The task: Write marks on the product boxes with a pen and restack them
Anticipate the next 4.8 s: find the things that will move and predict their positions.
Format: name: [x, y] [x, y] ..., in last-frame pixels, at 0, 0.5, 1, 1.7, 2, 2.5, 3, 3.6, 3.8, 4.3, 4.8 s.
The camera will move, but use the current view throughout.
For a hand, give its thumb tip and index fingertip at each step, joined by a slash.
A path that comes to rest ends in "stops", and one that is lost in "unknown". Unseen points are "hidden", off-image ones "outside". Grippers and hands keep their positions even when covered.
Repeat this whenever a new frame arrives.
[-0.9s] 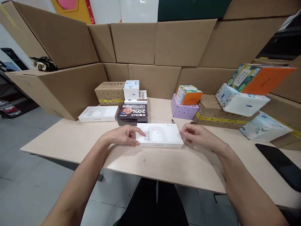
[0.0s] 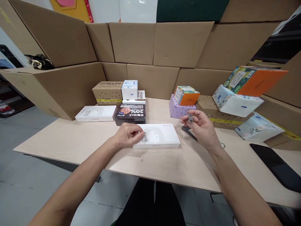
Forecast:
black pen: [190, 119] [181, 125] [180, 124] [192, 118] [179, 130] [177, 129] stops
smartphone with patterned case: [193, 134] [193, 134] [193, 134] [193, 134] [193, 134] [199, 135] [201, 129] [174, 136] [170, 142] [171, 142] [173, 140]
left hand: [144, 134]/[142, 137] [152, 143]/[152, 139] [151, 143]/[152, 138] [151, 144]/[152, 139] [151, 144]/[152, 139] [150, 140]/[151, 136] stops
right hand: [186, 120]/[188, 115] [170, 125]/[171, 125] [169, 124]/[170, 129] [181, 121]/[184, 127] [176, 132]/[182, 136] [196, 137]/[200, 128] [197, 133]/[200, 122] [175, 126]/[159, 130] [172, 132]/[155, 137] [171, 133]/[156, 137] [174, 129]/[159, 134]

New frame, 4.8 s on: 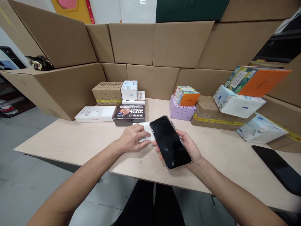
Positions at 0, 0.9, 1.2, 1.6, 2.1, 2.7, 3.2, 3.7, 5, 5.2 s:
white power bank box: [147, 131] [157, 135] [154, 132] [130, 103] stops
smartphone with patterned case: [170, 142] [198, 138] [198, 139] [202, 138] stops
small orange and green box: [187, 96] [187, 96] [187, 96] [187, 96] [181, 96] [158, 136] [161, 135] [159, 130] [161, 134] [162, 134]
left hand: [150, 141]/[150, 136] [149, 148]/[153, 133] [143, 149]/[147, 126] [127, 110]/[133, 105] [152, 135]/[152, 137] [149, 126]/[153, 121] [152, 125]/[154, 132] [150, 123]/[149, 119] [148, 125]/[150, 124] [149, 124]/[150, 133]
right hand: [173, 130]/[158, 135] [193, 138]/[195, 129] [193, 133]/[194, 129] [194, 123]/[197, 117] [178, 100]/[189, 88] [165, 146]/[164, 121] [168, 135]/[168, 122] [166, 139]/[169, 118] [168, 146]/[165, 123] [169, 142]/[164, 129]

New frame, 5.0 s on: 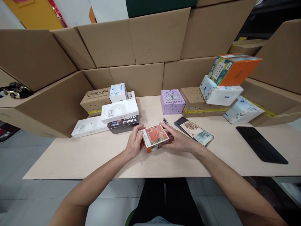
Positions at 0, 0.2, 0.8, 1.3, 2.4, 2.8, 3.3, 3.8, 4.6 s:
black pen: [166, 122] [166, 122] [166, 122] [166, 122] [184, 112] [173, 120] [168, 123] [177, 117] [165, 133]
small orange and green box: [155, 137] [156, 138] [159, 133] [158, 133] [158, 133] [158, 135] [157, 135] [160, 134] [155, 130]
left hand: [142, 131]/[145, 128] [143, 129]/[146, 137] [151, 142]/[149, 134] [157, 144]/[149, 123] [156, 146]/[148, 126] [157, 147]/[150, 127] [157, 147]/[151, 127] [157, 147]/[150, 126] [155, 141]/[145, 123]
right hand: [163, 147]/[157, 125] [163, 144]/[158, 131] [166, 139]/[162, 120] [169, 136]/[165, 117] [174, 114]/[172, 115] [160, 123]/[160, 126] [156, 125]/[156, 129] [166, 116]/[165, 120] [181, 121]/[185, 120]

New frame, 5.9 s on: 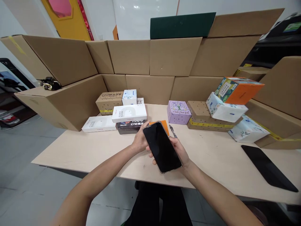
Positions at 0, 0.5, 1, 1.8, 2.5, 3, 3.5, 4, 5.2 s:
smartphone with patterned case: [162, 147] [162, 146] [173, 142] [209, 151] stops
small orange and green box: hidden hidden hidden [161, 134] [152, 113] stops
purple patterned box: [179, 112] [179, 112] [179, 112] [179, 112] [179, 112] [172, 111] [172, 111] [178, 112] [156, 140]
right hand: [166, 138]/[151, 141] [167, 138]/[153, 141] [180, 134]/[164, 134] [180, 147]/[181, 130] [165, 112]/[169, 107] [170, 114]/[175, 110] [169, 115]/[179, 108] [199, 115]/[185, 109] [172, 139]/[171, 122]

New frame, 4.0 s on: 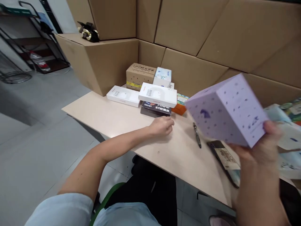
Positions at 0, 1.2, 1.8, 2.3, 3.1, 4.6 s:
purple patterned box: [228, 112] [189, 132] [192, 128] [191, 137] [187, 137] [188, 132]
left hand: [170, 126]/[173, 126] [173, 110]/[173, 115] [174, 135]/[185, 111] [176, 131]/[181, 110] [178, 127]/[179, 113] [169, 139]/[182, 117]
right hand: [259, 124]/[235, 111] [206, 138]/[205, 119] [211, 141]/[216, 112] [206, 132]/[204, 117] [198, 127]/[191, 122] [203, 132]/[193, 131]

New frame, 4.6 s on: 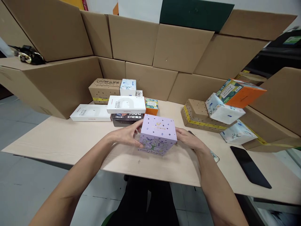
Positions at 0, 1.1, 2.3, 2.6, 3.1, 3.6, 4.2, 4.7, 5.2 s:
black pen: hidden [186, 118] [175, 118] [178, 118] [170, 126] hidden hidden hidden hidden
smartphone with patterned case: [210, 151] [210, 151] [210, 151] [210, 151] [210, 151] [198, 148] [204, 142] hidden hidden
purple patterned box: [158, 135] [159, 142] [158, 142] [158, 142] [160, 141] [159, 134] [159, 133] [149, 122] [147, 121]
left hand: [143, 147]/[151, 122] [149, 133]/[146, 126] [150, 136]/[155, 133] [150, 136]/[154, 133] [154, 160]/[161, 147] [157, 147]/[163, 143] [157, 145]/[163, 140] [157, 145]/[157, 144] [156, 145]/[153, 146]
right hand: [170, 131]/[165, 132] [181, 116]/[177, 116] [164, 117]/[164, 122] [167, 116]/[167, 120] [168, 133]/[172, 136] [185, 138]/[190, 131] [200, 132]/[194, 128] [176, 116]/[159, 124] [172, 121]/[155, 127]

